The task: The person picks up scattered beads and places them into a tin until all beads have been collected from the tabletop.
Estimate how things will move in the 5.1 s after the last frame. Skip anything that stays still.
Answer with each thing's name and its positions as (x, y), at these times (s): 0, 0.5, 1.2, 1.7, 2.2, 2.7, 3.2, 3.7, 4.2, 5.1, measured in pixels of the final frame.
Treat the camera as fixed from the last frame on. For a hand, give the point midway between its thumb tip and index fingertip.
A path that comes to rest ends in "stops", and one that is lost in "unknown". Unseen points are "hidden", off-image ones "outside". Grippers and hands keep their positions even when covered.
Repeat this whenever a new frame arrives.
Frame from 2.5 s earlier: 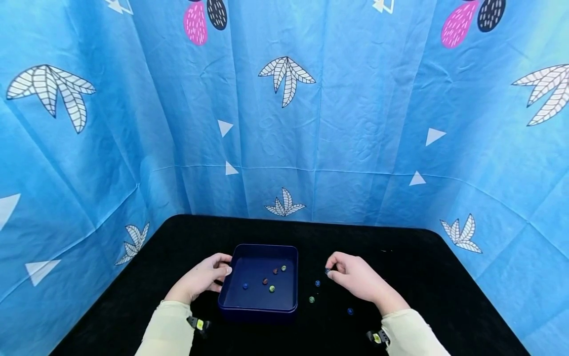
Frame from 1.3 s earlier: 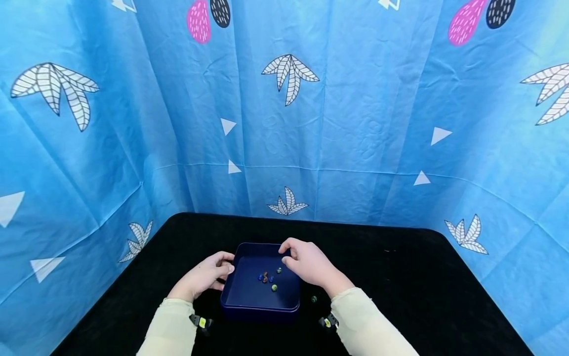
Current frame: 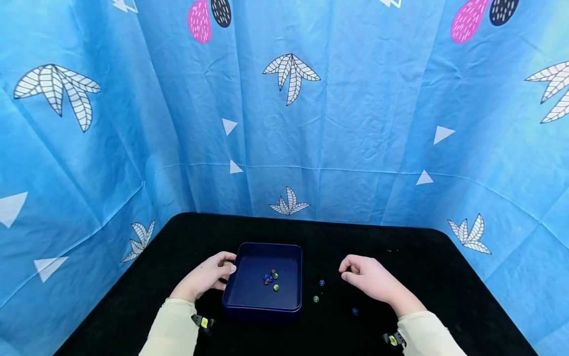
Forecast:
right hand: (338, 276) (348, 305) (352, 320) (342, 307) (319, 287) (292, 269) (267, 254) (275, 250) (289, 248) (317, 272)

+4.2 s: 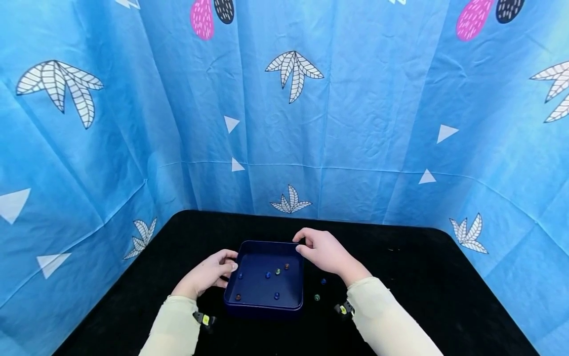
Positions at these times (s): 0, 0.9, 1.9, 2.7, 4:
right hand: (292, 246) (319, 270) (321, 286) (316, 278) (277, 263)

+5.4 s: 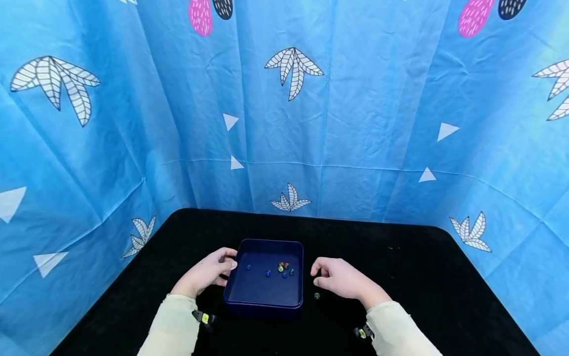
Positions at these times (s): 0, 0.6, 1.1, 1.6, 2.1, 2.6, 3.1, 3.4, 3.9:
green glass bead: (317, 296) hidden hidden (312, 269) (303, 262) (295, 259) (293, 255) (290, 256) (285, 282)
right hand: (310, 280) (312, 300) (312, 294) (308, 270) (297, 265) (289, 261) (286, 258) stops

